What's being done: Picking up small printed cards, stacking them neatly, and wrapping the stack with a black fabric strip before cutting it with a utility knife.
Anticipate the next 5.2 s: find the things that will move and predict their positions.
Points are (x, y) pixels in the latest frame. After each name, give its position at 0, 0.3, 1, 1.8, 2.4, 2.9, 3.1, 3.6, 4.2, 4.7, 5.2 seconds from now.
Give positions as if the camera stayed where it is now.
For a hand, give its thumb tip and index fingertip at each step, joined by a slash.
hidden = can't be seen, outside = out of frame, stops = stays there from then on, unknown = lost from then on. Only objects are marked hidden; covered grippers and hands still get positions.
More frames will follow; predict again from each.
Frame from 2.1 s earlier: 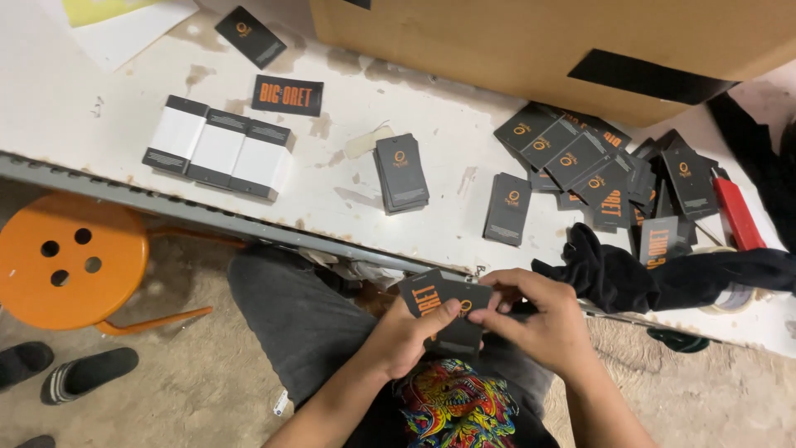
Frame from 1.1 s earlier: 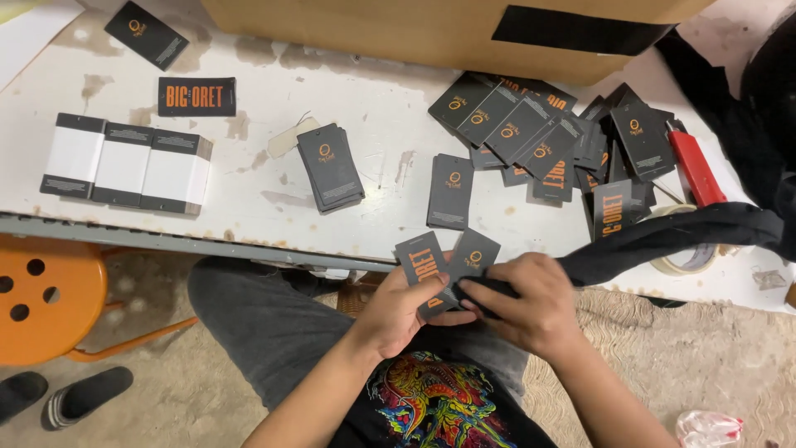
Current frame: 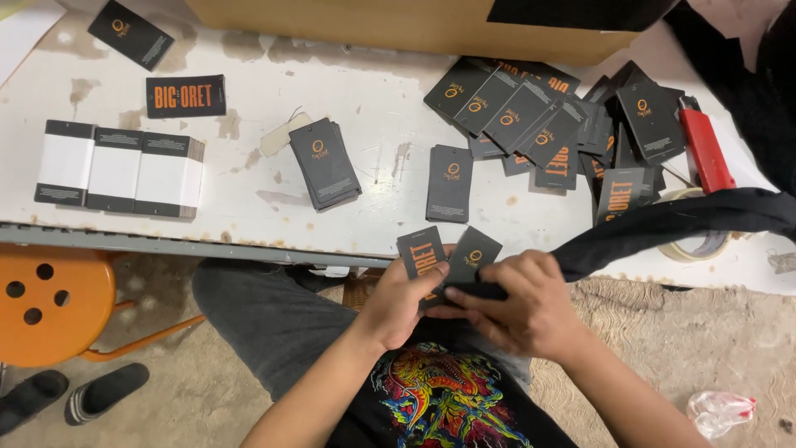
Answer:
black cloth: (641, 230) (633, 234) (662, 230) (659, 229) (653, 227) (646, 229) (649, 222) (641, 227) (636, 225) (646, 222) (658, 226)
black card with orange print: (470, 261) (479, 273) (477, 255) (476, 239) (487, 234) (488, 235) (485, 236) (484, 232) (485, 230) (485, 229) (485, 224)
black card with orange print: (424, 261) (435, 267) (423, 267) (444, 312) (450, 304) (455, 305) (455, 305) (461, 303) (470, 300) (471, 301) (466, 310)
left hand: (444, 260)/(460, 248) (460, 280)/(480, 269) (457, 271)/(463, 254) (402, 297)/(449, 264) (417, 293)/(459, 254) (420, 303)/(458, 258) (421, 304)/(457, 258) (427, 302)/(456, 258) (438, 292)/(463, 254) (443, 297)/(465, 256) (432, 306)/(461, 261)
right hand: (472, 311)/(457, 300) (537, 285)/(536, 218) (534, 229)/(534, 214) (503, 252)/(494, 225) (475, 272)/(464, 257) (477, 239)/(477, 247) (513, 220)/(500, 215) (490, 255)/(479, 246) (474, 243)/(473, 241) (473, 245)/(465, 234) (466, 240)/(460, 234)

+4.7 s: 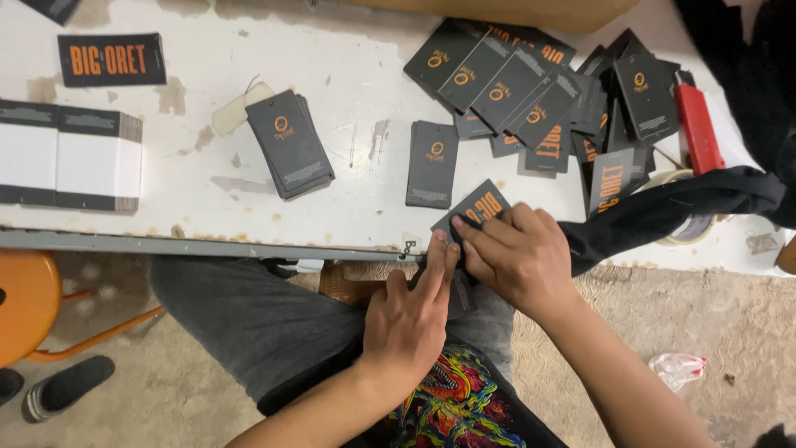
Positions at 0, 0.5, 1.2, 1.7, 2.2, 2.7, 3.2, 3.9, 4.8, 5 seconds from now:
black cloth: (653, 212) (669, 217) (690, 216) (705, 218) (626, 236) (626, 236) (626, 236) (665, 223) (708, 207) (693, 207)
black card with orange print: (473, 214) (473, 208) (471, 218) (464, 221) (419, 234) (311, 157) (295, 146) stops
black card with orange print: (460, 294) (454, 304) (462, 304) (476, 300) (338, 282) (303, 319) (327, 310) (491, 237) (493, 214) (493, 212)
left hand: (430, 290)/(453, 247) (418, 299)/(449, 252) (428, 296)/(452, 251) (445, 262)/(451, 262) (387, 269)/(382, 267) (261, 307)/(341, 295) (291, 293)/(370, 287) (474, 261)/(474, 244) (479, 278)/(483, 227) (467, 277)/(484, 236)
right hand: (462, 235)/(454, 223) (456, 232)/(449, 224) (524, 236)/(511, 223) (581, 188)/(575, 184) (411, 304)/(450, 222) (328, 222)/(284, 136) (466, 186)/(496, 141) (531, 221)/(546, 206) (655, 210)/(658, 220) (537, 218)/(545, 196)

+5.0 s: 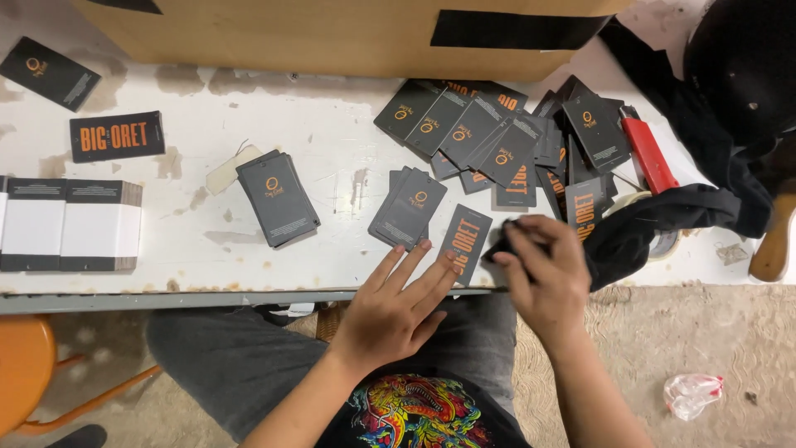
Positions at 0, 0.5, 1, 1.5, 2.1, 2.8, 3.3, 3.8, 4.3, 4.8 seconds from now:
black cloth: (641, 227) (626, 230) (623, 232) (617, 238) (616, 236) (618, 235) (608, 235) (620, 232) (634, 226) (569, 251)
black card with orange print: (464, 245) (463, 236) (459, 248) (466, 237) (454, 254) (460, 248) (460, 243) (458, 254) (454, 256) (342, 294)
left hand: (446, 308)/(457, 268) (437, 284)/(456, 270) (443, 286)/(455, 268) (442, 285)/(450, 274) (436, 277)/(447, 274) (424, 282)/(441, 275) (427, 276)/(427, 286) (437, 280)/(429, 294) (444, 274)/(442, 280) (289, 276)/(298, 255)
right hand: (504, 248)/(509, 227) (462, 250)/(457, 236) (468, 220)/(465, 219) (451, 269)/(443, 262) (464, 229)/(460, 224) (478, 262)/(475, 259) (451, 263)/(441, 257) (499, 256)/(489, 251) (516, 215)/(528, 221) (384, 283)/(365, 272)

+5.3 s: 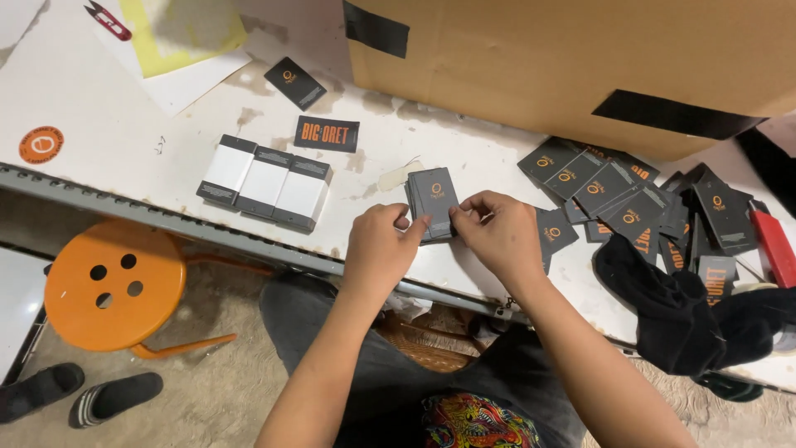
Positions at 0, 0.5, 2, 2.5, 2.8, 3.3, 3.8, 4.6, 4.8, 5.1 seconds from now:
thick stack of black cards: (432, 205) (431, 200) (469, 253) (474, 251) (479, 245) (512, 210) (474, 218) stops
small pile of black cards: (555, 231) (555, 231) (537, 231) (565, 205) stops
left hand: (425, 221)/(405, 216) (431, 221)/(416, 217) (454, 221)/(456, 235) (453, 221)/(457, 236) (477, 232)/(473, 231) (530, 241)/(536, 228) (496, 230)/(501, 208) (490, 220)/(496, 208) (493, 226)/(500, 214) (495, 221)/(502, 212)
right hand: (460, 216)/(465, 211) (440, 216)/(452, 209) (528, 260)/(510, 232) (477, 280)/(490, 224) (480, 263)/(497, 221) (534, 213)/(530, 150) (494, 220)/(504, 209) (514, 198)/(516, 157) (568, 169)/(594, 125) (487, 231)/(512, 180)

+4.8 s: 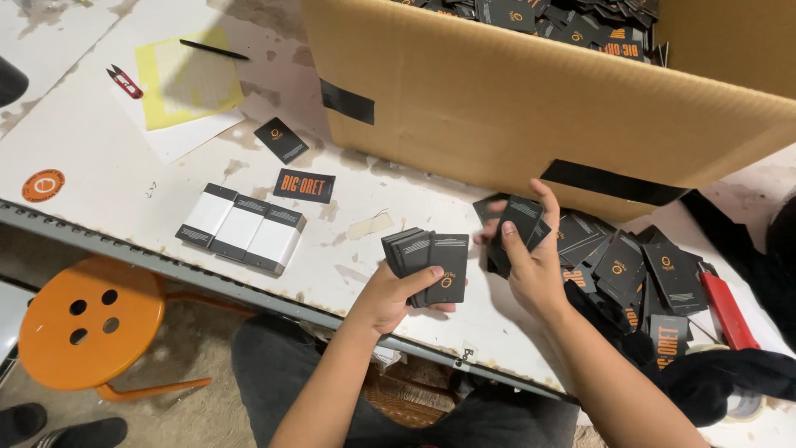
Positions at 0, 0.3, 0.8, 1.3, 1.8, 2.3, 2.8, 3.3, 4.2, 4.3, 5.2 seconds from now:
thick stack of black cards: (427, 265) (429, 265) (425, 265) (414, 258) (413, 257) (419, 258) (422, 258) (418, 249) (410, 255) stops
black card with orange print: hidden hidden hidden (498, 248) (478, 253) (473, 262) stops
left hand: (440, 277)/(449, 265) (440, 272)/(449, 264) (438, 275)/(447, 265) (431, 262)/(439, 251) (429, 261)/(437, 250) (433, 266)/(441, 253) (435, 263)/(447, 256) (431, 269)/(428, 244) (434, 276)/(430, 250) (438, 276)/(434, 250) (429, 267)/(425, 241)
right hand: (509, 227)/(531, 188) (440, 281)/(464, 234) (472, 274)/(483, 224) (549, 228)/(504, 214) (471, 257)/(489, 222) (549, 240)/(573, 234) (587, 257)/(579, 245) (440, 287)/(440, 298) (505, 219)/(503, 192) (523, 223)/(503, 190) (491, 234)/(491, 197)

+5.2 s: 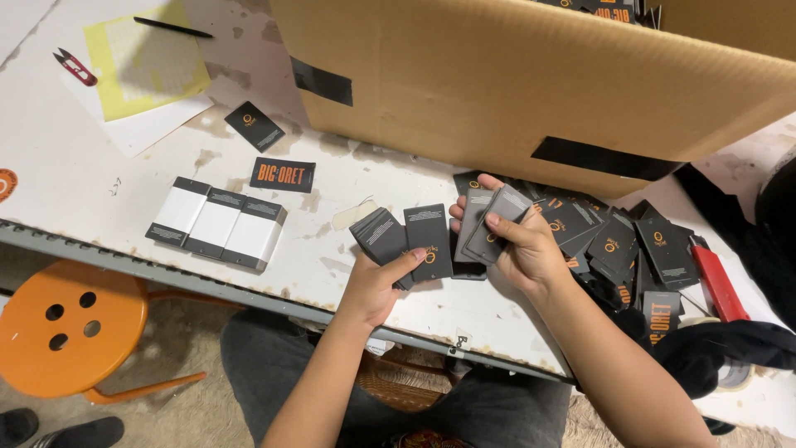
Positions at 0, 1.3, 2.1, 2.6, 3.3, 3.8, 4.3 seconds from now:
thick stack of black cards: (400, 243) (401, 247) (410, 256) (409, 250) (410, 245) (424, 258) (403, 241)
left hand: (421, 256)/(415, 228) (430, 243)/(428, 250) (429, 257)/(441, 249) (425, 258)/(436, 249) (428, 260)/(433, 242) (437, 267)/(445, 254) (425, 253)/(433, 235)
right hand: (484, 218)/(482, 178) (430, 260)/(433, 205) (470, 247)/(472, 216) (439, 248)/(460, 190) (478, 261)/(490, 223) (447, 286)/(453, 196) (486, 214)/(503, 170)

